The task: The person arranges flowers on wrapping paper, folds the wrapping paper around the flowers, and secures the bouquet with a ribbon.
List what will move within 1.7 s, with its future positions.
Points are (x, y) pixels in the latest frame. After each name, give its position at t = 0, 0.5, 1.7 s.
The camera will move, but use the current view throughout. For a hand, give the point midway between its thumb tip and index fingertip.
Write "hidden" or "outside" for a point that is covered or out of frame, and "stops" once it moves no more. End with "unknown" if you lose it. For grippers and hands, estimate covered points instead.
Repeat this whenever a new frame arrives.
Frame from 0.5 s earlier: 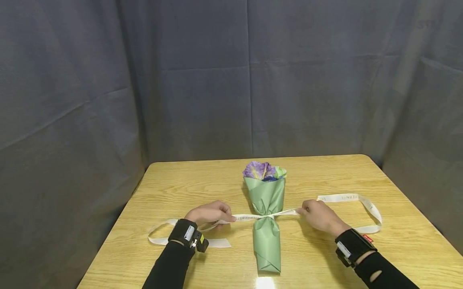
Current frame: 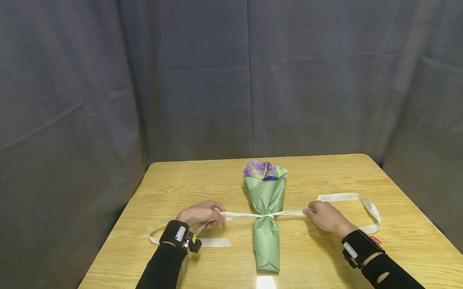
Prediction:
left hand: (224, 216) (235, 205) unknown

